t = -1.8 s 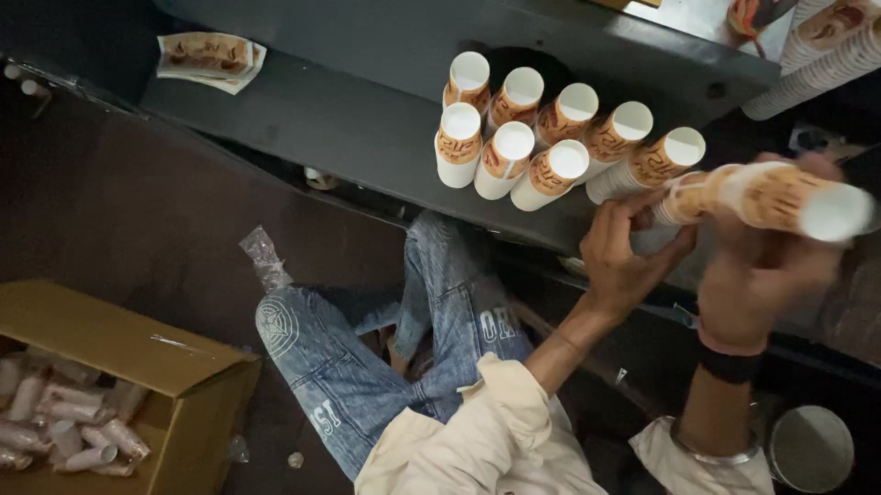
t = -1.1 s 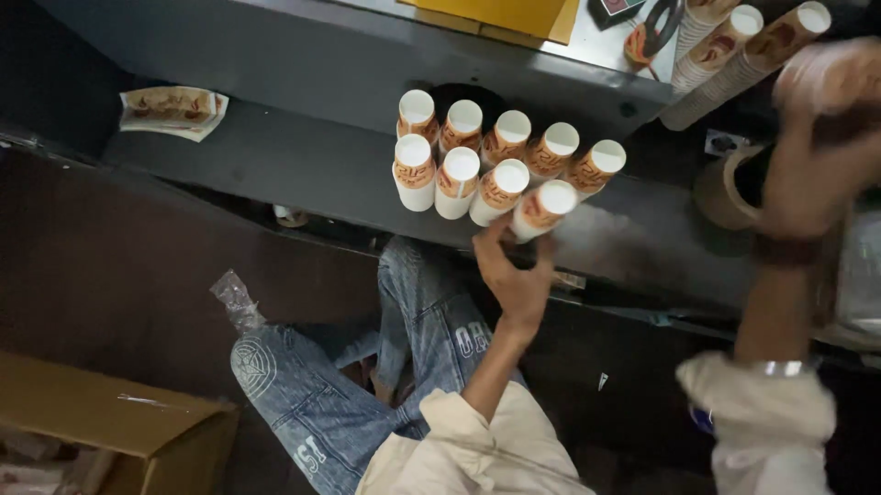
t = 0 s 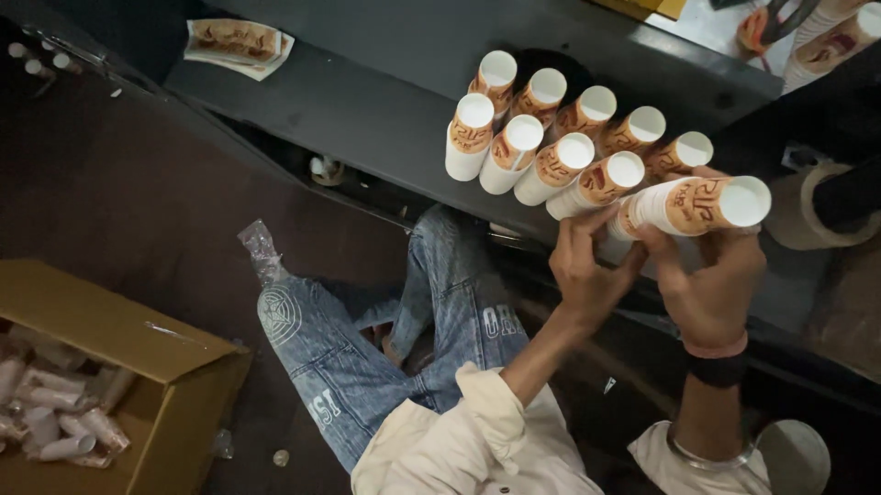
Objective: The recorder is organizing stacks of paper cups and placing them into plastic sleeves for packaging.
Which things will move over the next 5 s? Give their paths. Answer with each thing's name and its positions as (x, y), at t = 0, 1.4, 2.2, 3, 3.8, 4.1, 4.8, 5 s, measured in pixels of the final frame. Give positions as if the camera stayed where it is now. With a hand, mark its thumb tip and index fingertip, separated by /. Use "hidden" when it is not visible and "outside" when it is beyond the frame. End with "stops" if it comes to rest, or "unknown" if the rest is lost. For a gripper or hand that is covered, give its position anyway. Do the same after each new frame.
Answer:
stack of printed paper cups: (688, 208) (612, 199) stops
stack of printed paper cups: hidden (820, 104) (656, 230) (713, 184) stops
stack of printed paper cups: hidden hidden hidden hidden (776, 177) (697, 242) (660, 226) (659, 220)
stack of printed paper cups: hidden hidden hidden hidden (864, 156) (792, 227) (787, 230) (749, 250)
short stack of printed paper cups: hidden hidden hidden hidden hidden outside (839, 241) (829, 246)
left hand: (647, 236)/(612, 204) (598, 247)/(584, 232) (655, 255)/(619, 222) (674, 274)/(641, 222) (679, 274)/(649, 235) (690, 276)/(661, 231) (657, 253)/(618, 230) (641, 252)/(619, 234)
right hand: (641, 228)/(687, 183) (827, 118)/outside (698, 234)/(792, 192) unknown

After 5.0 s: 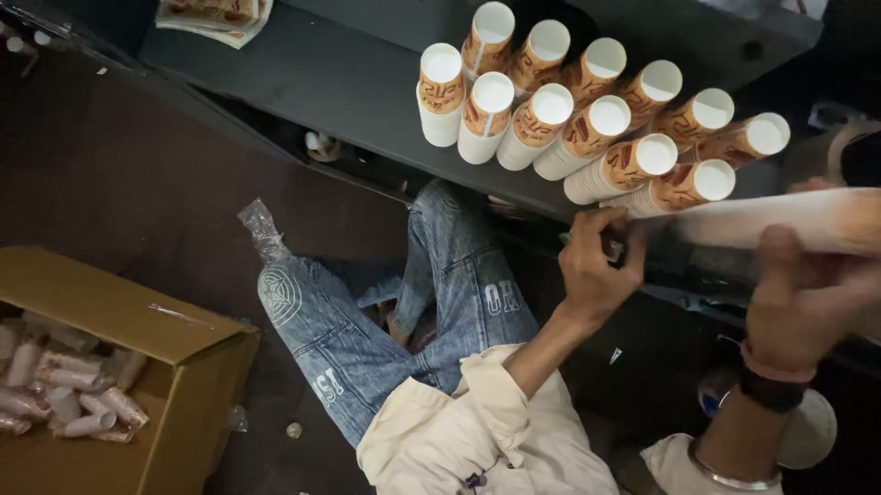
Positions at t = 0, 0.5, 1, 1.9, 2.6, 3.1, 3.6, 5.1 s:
stack of printed paper cups: (764, 223) (733, 221) (707, 216) (711, 223) (702, 242) (764, 242) (696, 200) (696, 200)
short stack of printed paper cups: (856, 220) (805, 221) (852, 205) (781, 182) (781, 182) (781, 182) (781, 182) hidden
bundle of clear plastic sleeves: hidden hidden hidden hidden outside outside outside (376, 272)
left hand: (646, 228)/(623, 210) (706, 245)/(674, 209) (699, 244)/(660, 217) (479, 477)/(492, 463) (486, 464)/(500, 431) (436, 304)/(434, 296) (453, 295)/(453, 288) (402, 286)/(411, 284)
right hand: (765, 240)/(821, 212) (703, 233)/(780, 188) (822, 225)/(872, 198) (706, 229)/(750, 208) (695, 247)/(738, 238) (763, 261)/(827, 231) outside (466, 379)/(458, 340)

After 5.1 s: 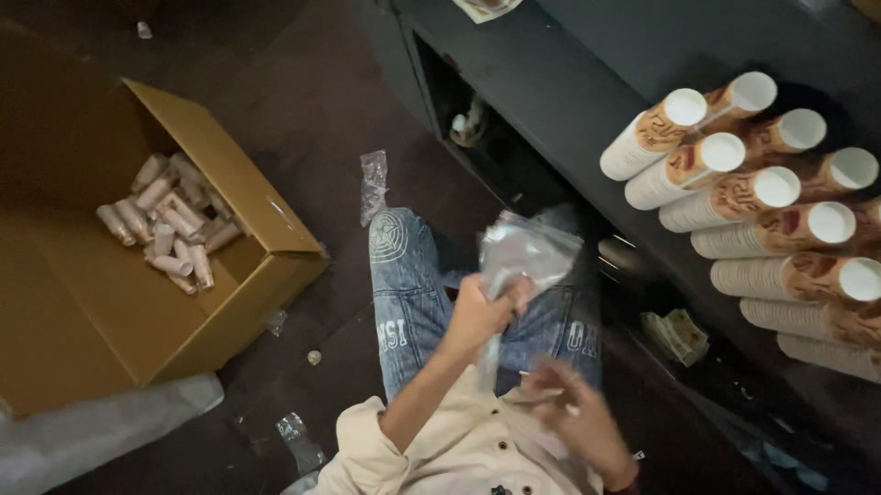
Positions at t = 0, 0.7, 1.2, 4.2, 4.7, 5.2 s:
bundle of clear plastic sleeves: (520, 264) (481, 305) (553, 309) (546, 302) (533, 279) (570, 346)
clear plastic sleeve: hidden (591, 324) (603, 342) hidden hidden hidden
left hand: (527, 288)/(529, 290) (516, 297)/(529, 304) (575, 361)/(577, 337) (553, 339)/(556, 321) (567, 341)/(569, 349) (571, 368)/(570, 372)

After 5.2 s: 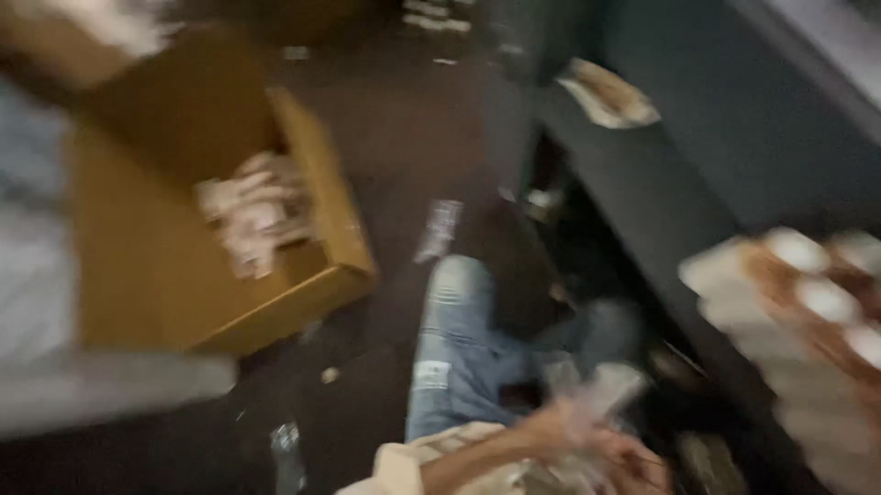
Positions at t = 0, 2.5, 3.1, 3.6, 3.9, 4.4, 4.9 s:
bundle of clear plastic sleeves: (595, 401) (449, 303) (648, 442) (582, 357) (597, 355) (591, 472) (787, 350)
clear plastic sleeve: hidden hidden hidden (627, 411) (639, 420) outside (879, 441)
left hand: (590, 425)/(588, 430) (450, 339)/(451, 332) (616, 455)/(623, 445) (596, 392)/(598, 384) (604, 408)/(606, 401) outside/(600, 481) (854, 381)/(850, 376)

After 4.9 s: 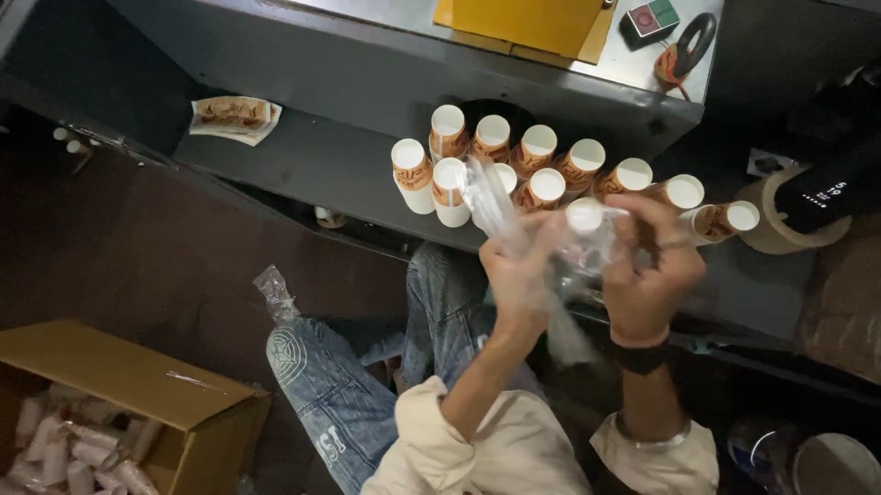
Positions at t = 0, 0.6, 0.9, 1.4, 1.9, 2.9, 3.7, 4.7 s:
stack of printed paper cups: (581, 231) (499, 418) (471, 392) (271, 433) hidden hidden hidden hidden
stack of printed paper cups: (668, 201) (668, 201) (668, 201) (668, 201) (668, 201) (668, 201) (667, 206) (472, 428)
bundle of clear plastic sleeves: (507, 234) (482, 310) (434, 354) outside (409, 371) (440, 363) (603, 219) (422, 381)
clear plastic sleeve: (584, 258) (504, 406) (465, 388) (264, 439) hidden hidden hidden hidden
clear plastic sleeve: hidden hidden hidden hidden hidden (473, 383) (710, 215) (470, 426)
left hand: (551, 223)/(553, 218) (508, 350)/(507, 352) (453, 386)/(460, 372) (252, 486)/(267, 485) (425, 401)/(357, 356) (441, 367)/(458, 375) (665, 214)/(664, 214) (446, 387)/(456, 385)
right hand: (629, 216)/(628, 211) (539, 369)/(522, 369) (510, 279)/(502, 290) (525, 297)/(499, 288) (413, 383)/(411, 375) (483, 342)/(478, 361) (734, 176)/(746, 159) (462, 354)/(444, 344)

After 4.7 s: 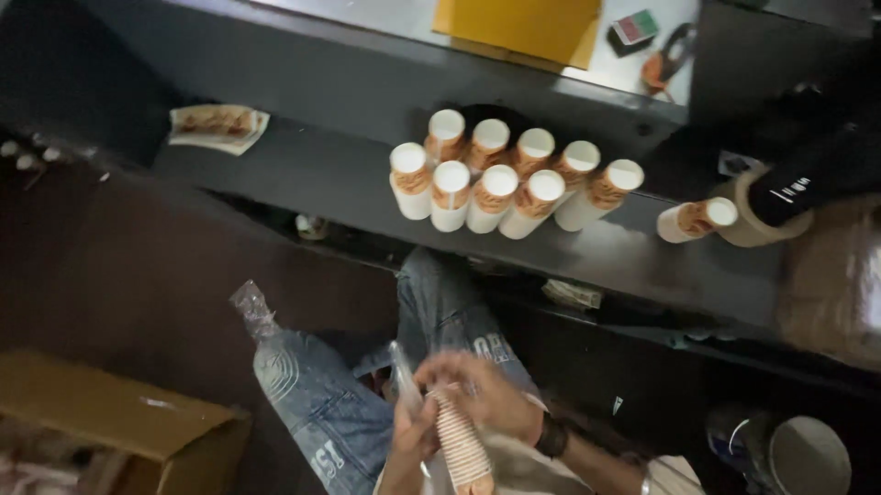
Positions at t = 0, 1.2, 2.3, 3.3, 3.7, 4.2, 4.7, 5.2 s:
stack of printed paper cups: (531, 203) (531, 203) (531, 203) (531, 203) (531, 203) (529, 243) (432, 472) (436, 448)
bundle of clear plastic sleeves: (410, 396) (377, 401) (395, 362) (460, 257) (461, 287) (445, 252) (440, 354) (396, 385)
clear plastic sleeve: hidden (416, 394) (434, 372) (582, 264) (537, 274) (546, 227) (441, 457) (435, 445)
left hand: (435, 402)/(444, 400) (398, 416)/(414, 417) (438, 371)/(441, 365) (520, 243)/(527, 239) (499, 276)/(502, 275) (489, 245)/(492, 245) (470, 379)/(468, 381) (428, 404)/(433, 393)
right hand: (454, 366)/(435, 357) (429, 393)/(438, 401) (451, 347)/(441, 347) (556, 230)/(562, 207) (549, 251)/(556, 246) (553, 225)/(557, 217) (475, 413)/(459, 417) (427, 403)/(415, 378)

